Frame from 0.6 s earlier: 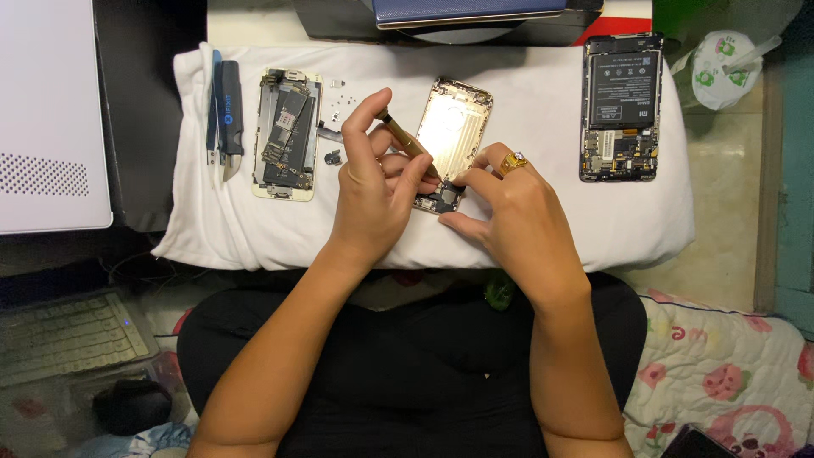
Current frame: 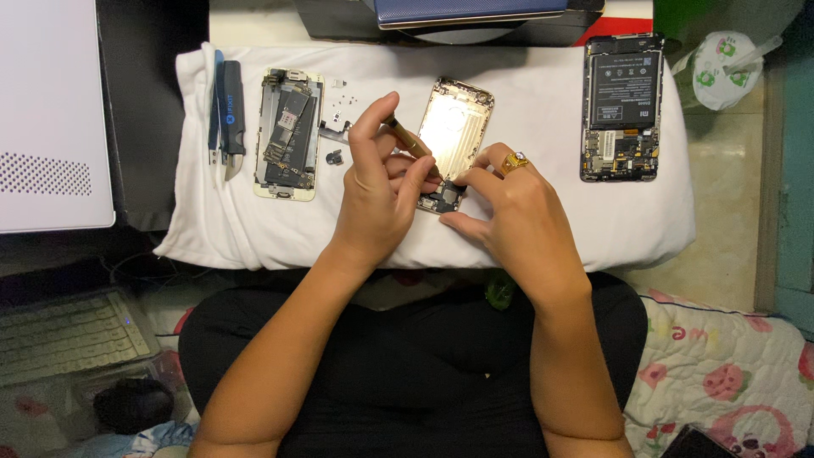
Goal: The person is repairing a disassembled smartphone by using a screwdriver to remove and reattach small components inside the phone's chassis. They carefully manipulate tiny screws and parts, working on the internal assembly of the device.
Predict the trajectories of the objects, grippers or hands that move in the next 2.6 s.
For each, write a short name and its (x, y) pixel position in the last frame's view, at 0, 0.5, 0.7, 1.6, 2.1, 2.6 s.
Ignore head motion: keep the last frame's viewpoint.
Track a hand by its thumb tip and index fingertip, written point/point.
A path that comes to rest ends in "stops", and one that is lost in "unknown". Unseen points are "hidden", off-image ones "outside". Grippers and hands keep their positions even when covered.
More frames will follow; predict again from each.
left hand: (426, 162)/(392, 103) (445, 181)/(451, 149) (452, 174)/(476, 156) (466, 176)/(487, 162) (455, 167)/(484, 150) (450, 169)/(474, 149)

